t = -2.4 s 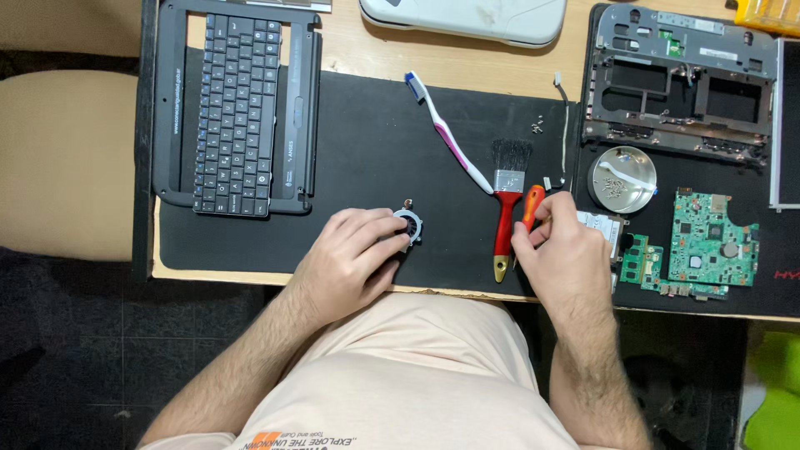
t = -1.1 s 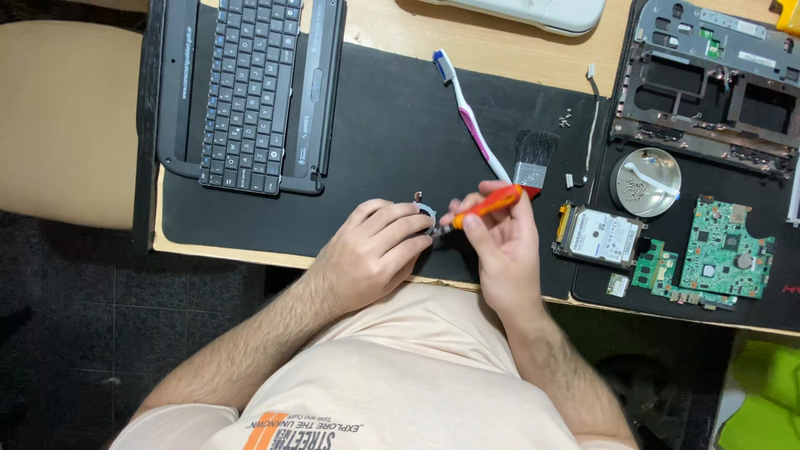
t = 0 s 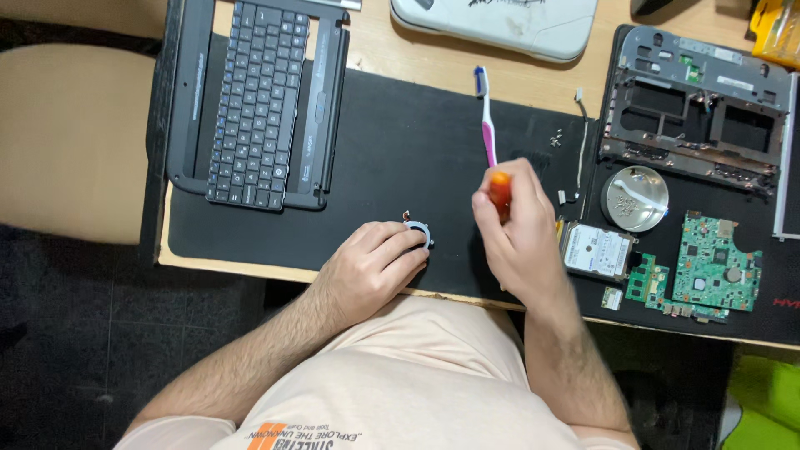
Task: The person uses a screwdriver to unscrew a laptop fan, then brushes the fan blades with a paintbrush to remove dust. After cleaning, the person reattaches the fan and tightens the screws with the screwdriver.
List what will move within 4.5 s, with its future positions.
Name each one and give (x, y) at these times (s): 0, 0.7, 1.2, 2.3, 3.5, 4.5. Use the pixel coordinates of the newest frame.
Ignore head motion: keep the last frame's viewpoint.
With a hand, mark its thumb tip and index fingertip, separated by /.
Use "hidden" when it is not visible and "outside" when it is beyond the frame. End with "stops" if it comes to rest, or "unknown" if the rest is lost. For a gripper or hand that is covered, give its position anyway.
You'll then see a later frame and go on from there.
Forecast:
orange-handled screwdriver: (500, 196) (472, 223) (463, 221) (447, 223) stops
right hand: (480, 189)/(485, 189) (451, 227)/(503, 193) (442, 225)/(498, 197) (443, 231)/(462, 204) (466, 208)/(443, 192) (459, 217)/(459, 204)

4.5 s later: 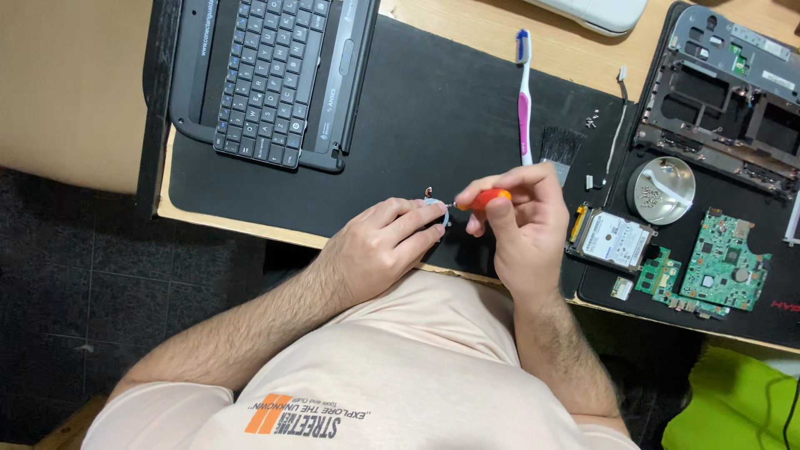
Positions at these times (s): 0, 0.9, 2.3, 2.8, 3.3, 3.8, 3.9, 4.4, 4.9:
orange-handled screwdriver: (482, 200) (495, 196) (496, 187) (487, 188) (489, 181) (470, 187) (467, 188) (460, 192) (445, 192)
right hand: (496, 195)/(493, 181) (491, 188)/(486, 174) (473, 188)/(504, 152) (462, 185)/(523, 148) (462, 189)/(529, 157) (449, 197)/(505, 166) (445, 198)/(499, 170) (436, 200)/(487, 176) (430, 196)/(455, 180)

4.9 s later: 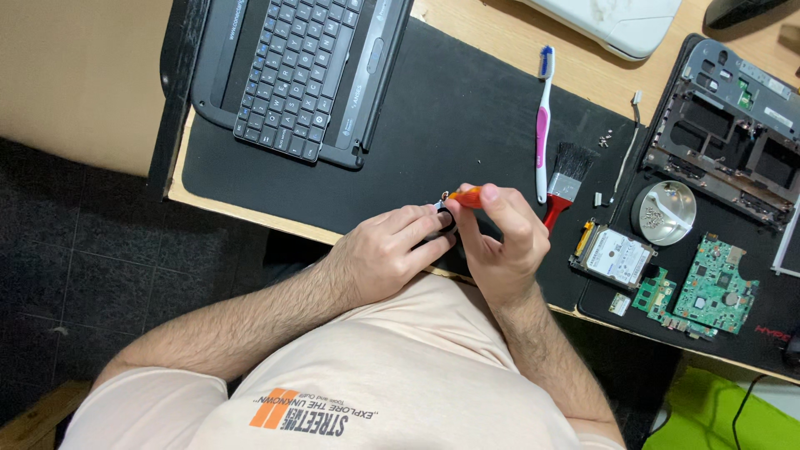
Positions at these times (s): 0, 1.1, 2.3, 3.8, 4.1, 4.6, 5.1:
orange-handled screwdriver: (468, 198) (473, 191) (468, 192) (470, 187) (467, 187) (478, 185) (468, 191)
right hand: (451, 200)/(482, 187) (458, 193)/(482, 174) (452, 195)/(480, 171) (460, 189)/(480, 158) (454, 189)/(476, 159) (461, 192)/(501, 150) (455, 195)/(481, 164)

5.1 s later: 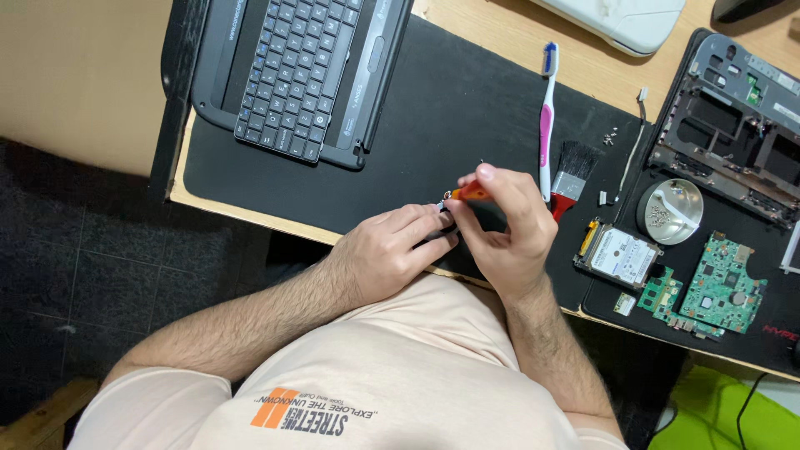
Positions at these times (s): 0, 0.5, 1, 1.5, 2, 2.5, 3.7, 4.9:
orange-handled screwdriver: (470, 191) (469, 196) (515, 180) (558, 157) (561, 163) (567, 170) (525, 210) (525, 210)
small laptop fan with metal cover: (442, 219) (442, 219) (446, 219) (446, 220) (446, 220) (446, 220) (466, 220) (471, 245)
left hand: (446, 244)/(450, 240) (448, 246)/(450, 240) (445, 245)/(452, 237) (444, 247)/(454, 237) (444, 247)/(454, 238) (444, 245)/(454, 237) (452, 238)/(460, 235) (442, 238)/(450, 198)
right hand: (457, 195)/(482, 163) (456, 197)/(484, 168) (487, 180)/(555, 136) (533, 148)/(560, 143) (532, 151)/(548, 151) (532, 168)/(553, 158) (454, 234)/(487, 212) (488, 247)/(496, 212)

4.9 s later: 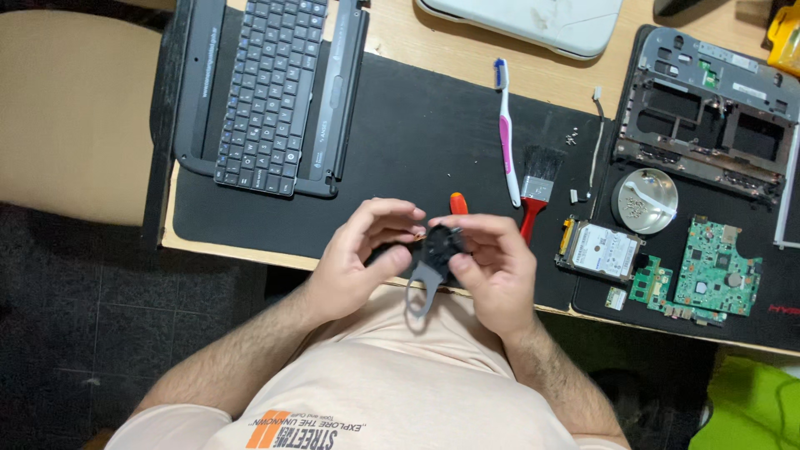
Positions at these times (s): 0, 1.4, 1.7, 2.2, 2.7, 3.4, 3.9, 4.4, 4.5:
small laptop fan with metal cover: (439, 254) (426, 237) (429, 244) (431, 242) (428, 246) (430, 247) (432, 249) (426, 246) (428, 241)
red-handled paintbrush: hidden (572, 210) (598, 259) (548, 237) (559, 232) (540, 230) (543, 237) (529, 255) (531, 243)
left hand: (410, 250)/(414, 212) (414, 248)/(422, 226) (425, 258)/(436, 233) (428, 256)/(436, 235) (421, 255)/(426, 237) (423, 258)/(431, 240) (424, 256)/(433, 239) (421, 257)/(428, 238) (422, 252)/(428, 234)
right hand: (453, 254)/(460, 220) (586, 246)/(597, 233) (646, 270)/(683, 244) (540, 235)/(584, 212) (572, 225)/(611, 220) (533, 219)/(574, 219) (538, 232)/(583, 228) (516, 253)/(569, 248) (523, 236)/(573, 238)

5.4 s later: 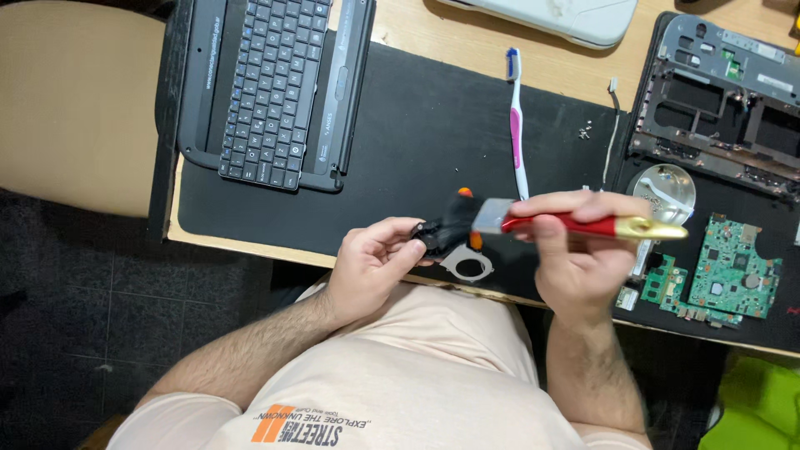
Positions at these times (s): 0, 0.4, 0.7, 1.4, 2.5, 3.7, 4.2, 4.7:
red-handled paintbrush: (552, 221) (564, 254) (566, 259) (573, 229) (565, 252) (550, 237) (567, 235) (526, 237)
right hand: (545, 213)/(586, 216) (573, 255)/(606, 244) (565, 260)/(601, 251) (574, 219)/(615, 224) (575, 257)/(610, 245) (554, 238)/(591, 226) (574, 231)/(610, 226) (521, 234)/(560, 228)

